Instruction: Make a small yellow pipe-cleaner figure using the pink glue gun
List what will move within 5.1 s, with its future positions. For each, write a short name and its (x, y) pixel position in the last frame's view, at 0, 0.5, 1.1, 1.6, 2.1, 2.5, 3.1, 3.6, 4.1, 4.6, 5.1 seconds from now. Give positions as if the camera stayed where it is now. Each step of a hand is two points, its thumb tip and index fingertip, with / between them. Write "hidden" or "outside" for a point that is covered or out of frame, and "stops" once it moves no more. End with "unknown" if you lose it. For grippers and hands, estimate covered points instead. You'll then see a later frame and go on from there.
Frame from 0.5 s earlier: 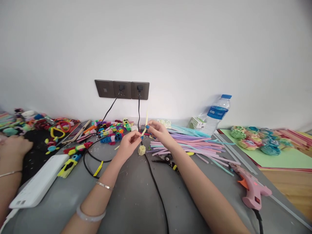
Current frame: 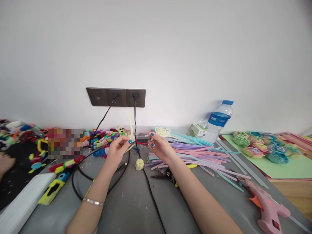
pale yellow pipe cleaner: (132, 130) (146, 141) (148, 140) (146, 143) (145, 146) (149, 141) (146, 142) (138, 141) (140, 147) (134, 143) (139, 140)
left hand: (133, 141)/(130, 144) (139, 146)/(137, 150) (138, 145)/(139, 149) (145, 157)/(143, 160) (135, 142)/(133, 145) (143, 150)/(143, 152) (140, 147)/(137, 152) (134, 142)/(132, 145) (140, 151)/(139, 155) (135, 141)/(133, 142) (132, 139)/(135, 142)
right hand: (151, 134)/(149, 135) (145, 140)/(146, 143) (147, 137)/(148, 142) (144, 142)/(144, 146) (141, 145)/(144, 148) (146, 138)/(149, 146) (146, 140)/(148, 142) (142, 143)/(143, 144) (146, 142)/(143, 145) (140, 148)/(141, 151) (148, 139)/(146, 141)

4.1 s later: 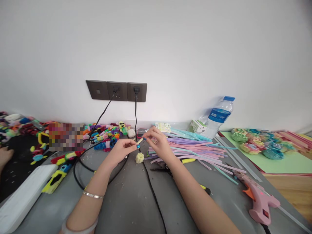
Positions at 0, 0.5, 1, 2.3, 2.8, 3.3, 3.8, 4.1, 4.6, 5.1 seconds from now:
pale yellow pipe cleaner: (140, 141) (135, 137) (140, 134) (139, 137) (136, 136) (137, 136) (140, 144) (139, 143) (138, 139) (139, 139)
left hand: (141, 145)/(139, 149) (135, 135)/(134, 136) (133, 133)/(135, 136) (140, 137)/(138, 138) (137, 135)/(135, 137) (138, 135)/(136, 138) (143, 145)/(142, 143) (142, 144)/(140, 144) (140, 137)/(138, 138) (140, 137)/(140, 139)
right hand: (147, 136)/(143, 138) (141, 142)/(141, 144) (149, 133)/(146, 135) (144, 137)/(145, 140) (141, 141)/(143, 144) (141, 137)/(142, 140) (144, 139)/(141, 141) (145, 140)/(143, 142) (138, 142)/(141, 143) (139, 139)/(141, 142)

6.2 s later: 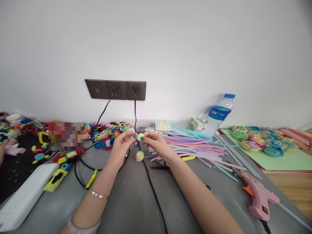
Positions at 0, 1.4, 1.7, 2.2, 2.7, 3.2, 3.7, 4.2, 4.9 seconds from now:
pale yellow pipe cleaner: (140, 137) (140, 142) (143, 144) (142, 153) (139, 148) (138, 144) (140, 143) (138, 138) (141, 136)
yellow pipe-cleaner ball: (140, 156) (140, 156) (140, 156) (139, 156) (138, 153) (136, 147) (137, 146) (132, 138) (136, 139)
left hand: (138, 136)/(136, 135) (140, 140)/(139, 143) (140, 149)/(141, 145) (139, 161)/(142, 156) (139, 154)/(140, 151) (137, 150)/(140, 144) (138, 150)/(140, 145) (136, 139)/(135, 133) (139, 144)/(136, 137)
right hand: (141, 138)/(144, 140) (141, 140)/(143, 142) (144, 142)/(146, 143) (141, 151)/(142, 151) (140, 148)/(137, 146) (141, 146)/(142, 144) (142, 145)/(139, 141) (145, 135)/(144, 134) (143, 138)/(141, 134)

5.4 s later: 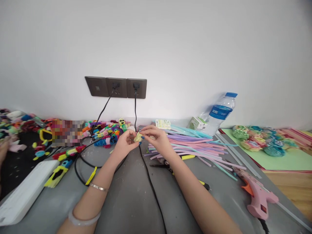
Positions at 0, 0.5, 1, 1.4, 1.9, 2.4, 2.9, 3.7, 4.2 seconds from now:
pale yellow pipe cleaner: (139, 135) (141, 134) (142, 139) (140, 133) (144, 136) (145, 134) (145, 134) (144, 137) (143, 136)
left hand: (141, 143)/(135, 138) (139, 140)/(137, 136) (142, 144)/(146, 133) (140, 140)/(141, 131) (142, 142)/(145, 133) (142, 143)/(145, 131) (142, 143)/(142, 130) (142, 143)/(146, 134) (141, 141)/(145, 133)
right hand: (142, 135)/(139, 135) (141, 137)/(139, 131) (142, 136)/(142, 132) (146, 132)/(142, 129) (146, 134)/(143, 132) (146, 136)/(142, 131) stops

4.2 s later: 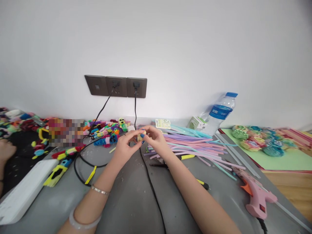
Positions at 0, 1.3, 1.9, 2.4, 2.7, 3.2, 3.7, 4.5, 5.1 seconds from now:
yellow pipe-cleaner ball: (139, 139) (140, 139) (139, 141) (139, 140) (139, 140) (138, 134) (131, 141) (129, 139) (128, 138)
left hand: (141, 141)/(144, 133) (142, 141)/(144, 134) (141, 141)/(146, 137) (141, 141)/(138, 130) (142, 141)/(145, 134) (139, 140)/(138, 129) (142, 136)/(140, 138) (140, 137)/(139, 138) (139, 135)/(138, 135)
right hand: (142, 135)/(140, 131) (143, 134)/(143, 131) (145, 138)/(142, 136) (143, 136)/(141, 133) (142, 135)/(142, 134) (144, 133)/(143, 131) (142, 136)/(142, 133) (141, 136)/(144, 138) (141, 136)/(145, 139)

